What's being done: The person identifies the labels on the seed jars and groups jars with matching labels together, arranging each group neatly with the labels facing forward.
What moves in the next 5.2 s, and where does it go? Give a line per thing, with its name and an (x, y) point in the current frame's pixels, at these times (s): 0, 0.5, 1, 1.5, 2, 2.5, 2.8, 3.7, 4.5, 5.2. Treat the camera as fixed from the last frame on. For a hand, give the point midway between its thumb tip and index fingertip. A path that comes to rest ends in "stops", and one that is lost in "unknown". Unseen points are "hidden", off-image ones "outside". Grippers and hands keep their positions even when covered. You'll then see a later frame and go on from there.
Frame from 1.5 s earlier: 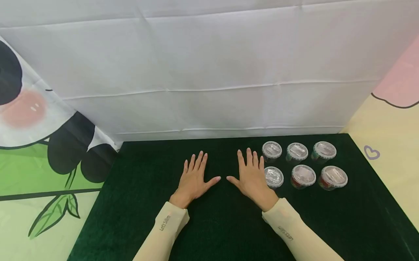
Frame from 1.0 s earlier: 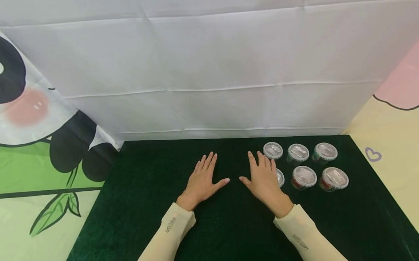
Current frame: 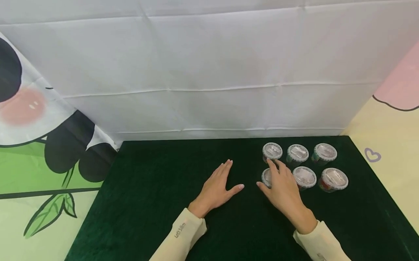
small seed jar with purple label: (268, 179) (268, 179) (268, 179) (268, 179) (268, 179) (273, 178) (272, 178) (257, 179) (247, 180) (245, 181)
left hand: (231, 172) (239, 172) (246, 173) (251, 174) (256, 176) (260, 177) (258, 177) (245, 174) (237, 175) (234, 175)
right hand: (257, 170) (265, 173) (269, 176) (272, 178) (272, 179) (272, 179) (270, 179) (256, 178) (248, 176) (245, 176)

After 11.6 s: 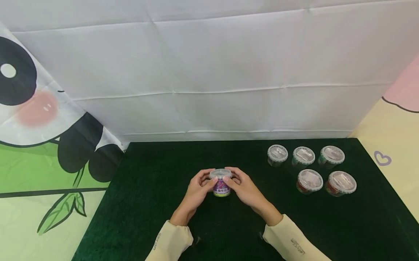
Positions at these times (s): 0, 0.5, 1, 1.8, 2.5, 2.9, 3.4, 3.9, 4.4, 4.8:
small seed jar with purple label: (221, 182) (208, 179) (196, 174) (181, 169) (174, 163) stops
left hand: (210, 173) (197, 171) (185, 167) (170, 164) (163, 159) stops
right hand: (220, 172) (206, 170) (194, 166) (179, 162) (171, 158) stops

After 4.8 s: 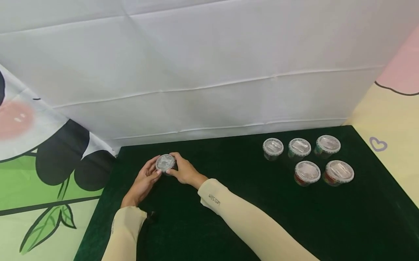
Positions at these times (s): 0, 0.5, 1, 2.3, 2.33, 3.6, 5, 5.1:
left hand: (156, 162) (152, 160) (146, 157) (186, 158) (187, 159) (214, 164) (245, 158) (247, 156)
right hand: (164, 161) (168, 159) (178, 153) (219, 155) (219, 155) (248, 162) (270, 159) (270, 158)

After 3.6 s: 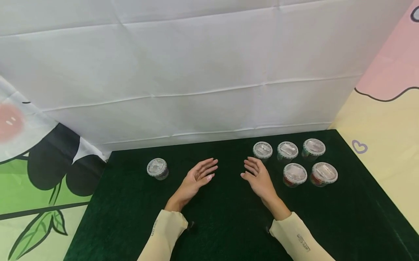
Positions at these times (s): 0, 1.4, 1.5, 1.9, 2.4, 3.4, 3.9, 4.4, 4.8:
small seed jar with purple label: (263, 152) (263, 152) (263, 152) (263, 152) (262, 152) (251, 159) (240, 168) (237, 171) (233, 173)
left hand: (206, 166) (236, 161) (238, 158) (243, 153) (246, 149) (236, 156) (229, 159) (226, 163) (222, 165)
right hand: (239, 165) (260, 162) (260, 161) (261, 157) (260, 153) (248, 157) (240, 162) (235, 163) (232, 164)

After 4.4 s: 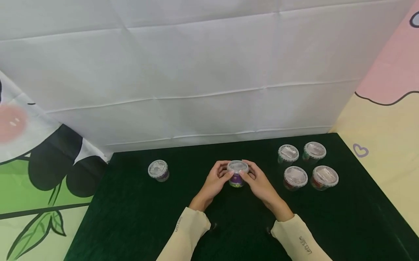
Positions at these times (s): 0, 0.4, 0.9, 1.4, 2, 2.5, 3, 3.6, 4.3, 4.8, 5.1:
small seed jar with purple label: (237, 173) (234, 175) (230, 177) (228, 179) (224, 178) (222, 179) (214, 179) (206, 178) (196, 174) (192, 172) (189, 171)
left hand: (226, 165) (223, 167) (219, 168) (217, 169) (213, 169) (211, 169) (203, 171) (195, 171) (185, 170) (181, 170) (178, 169)
right hand: (235, 165) (232, 166) (229, 167) (226, 169) (223, 169) (221, 169) (212, 170) (203, 169) (194, 168) (190, 167) (187, 165)

